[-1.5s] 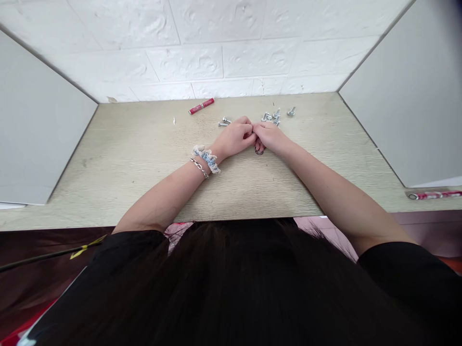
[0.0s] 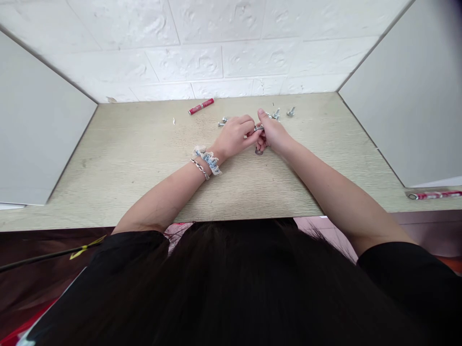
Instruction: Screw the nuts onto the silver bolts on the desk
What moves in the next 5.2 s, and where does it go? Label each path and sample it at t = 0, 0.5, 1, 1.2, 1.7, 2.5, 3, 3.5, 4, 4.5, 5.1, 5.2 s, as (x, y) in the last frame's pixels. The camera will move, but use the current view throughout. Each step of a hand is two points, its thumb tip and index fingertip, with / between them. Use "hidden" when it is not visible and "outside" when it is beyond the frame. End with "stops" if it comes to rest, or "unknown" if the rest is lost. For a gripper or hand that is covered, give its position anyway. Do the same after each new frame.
silver bolt with washer: (258, 127) (254, 125) (253, 126) (252, 126) (246, 122) (246, 121) (246, 120) (242, 119) (243, 117) (250, 125) (236, 120) (224, 115)
left hand: (260, 131)/(250, 138) (258, 128)/(248, 137) (257, 129)/(247, 137) (255, 128)/(246, 137) (251, 122)/(243, 133) (249, 122)/(240, 131) (249, 122)/(239, 131) (246, 119)/(237, 129) (247, 118)/(237, 129) (253, 129)/(242, 137) (240, 122)/(241, 116) (231, 118)/(232, 112)
right hand: (256, 104)/(252, 132) (252, 106)/(254, 128) (253, 120)/(254, 126) (255, 119)/(254, 122) (250, 131)/(252, 134) (247, 132)/(242, 136) (247, 135)/(240, 133) (241, 140)/(239, 143) (252, 115)/(251, 132) (249, 118)/(253, 132) (249, 120)/(246, 127) (251, 118)/(249, 124)

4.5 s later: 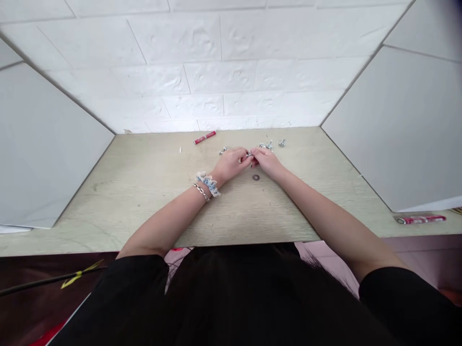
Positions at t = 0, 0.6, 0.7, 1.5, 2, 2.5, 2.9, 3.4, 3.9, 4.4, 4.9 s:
silver bolt with washer: (248, 154) (236, 149) (226, 145) (227, 151) (237, 153) (248, 154) (246, 154) (247, 153) (247, 154) (248, 154) (248, 151)
left hand: (251, 157)/(242, 164) (239, 151)/(241, 146) (232, 147)/(232, 142) (224, 146)/(226, 144) (226, 144)/(225, 146) (250, 157)/(248, 156) (248, 157)/(245, 158) (249, 154)/(243, 161) (250, 153)/(242, 163) (251, 156)/(248, 160) (247, 151)/(245, 154)
right hand: (248, 148)/(251, 160) (247, 150)/(246, 155) (250, 149)/(247, 153) (274, 141)/(273, 137) (256, 149)/(254, 148) (247, 143)/(251, 161) (247, 152)/(249, 161) (248, 154)/(247, 158) (248, 150)/(247, 158) stops

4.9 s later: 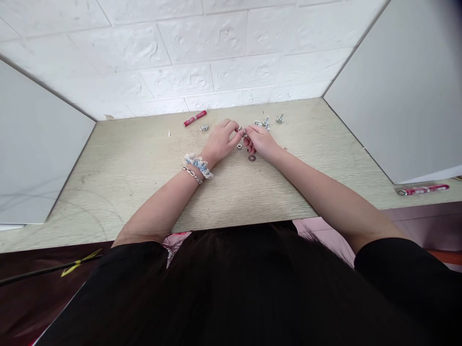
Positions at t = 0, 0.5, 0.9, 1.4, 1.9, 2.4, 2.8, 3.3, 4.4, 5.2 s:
silver bolt with washer: (242, 130) (244, 134) (244, 135) (243, 136) (247, 137) hidden hidden hidden hidden hidden
silver bolt: (204, 128) hidden hidden hidden hidden (231, 132) (236, 136) (237, 137) (241, 135) (241, 135)
left hand: (241, 130)/(238, 134) (222, 131)/(223, 128) (219, 128)/(220, 134) (219, 127)/(218, 130) (238, 128)/(239, 128) (236, 133)/(236, 129) (243, 138)/(244, 129) (242, 139)/(247, 125) (243, 136)/(243, 135) (243, 138)/(243, 136)

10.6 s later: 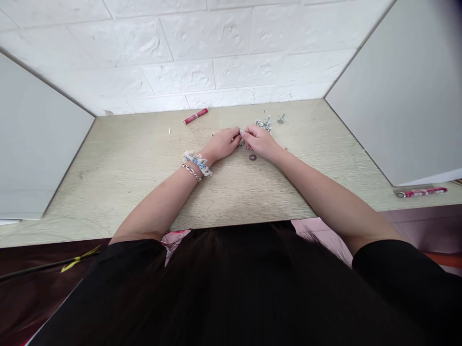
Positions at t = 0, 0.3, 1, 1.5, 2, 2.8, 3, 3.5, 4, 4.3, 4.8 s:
right hand: (241, 134)/(246, 140) (237, 128)/(246, 140) (236, 131)/(241, 136) (241, 134)/(241, 134) (241, 135)/(239, 134) (240, 136)/(239, 136) (240, 136)/(239, 136) (240, 138)/(239, 138) (242, 135)/(239, 135) (244, 136)/(240, 130) (239, 131)/(240, 134)

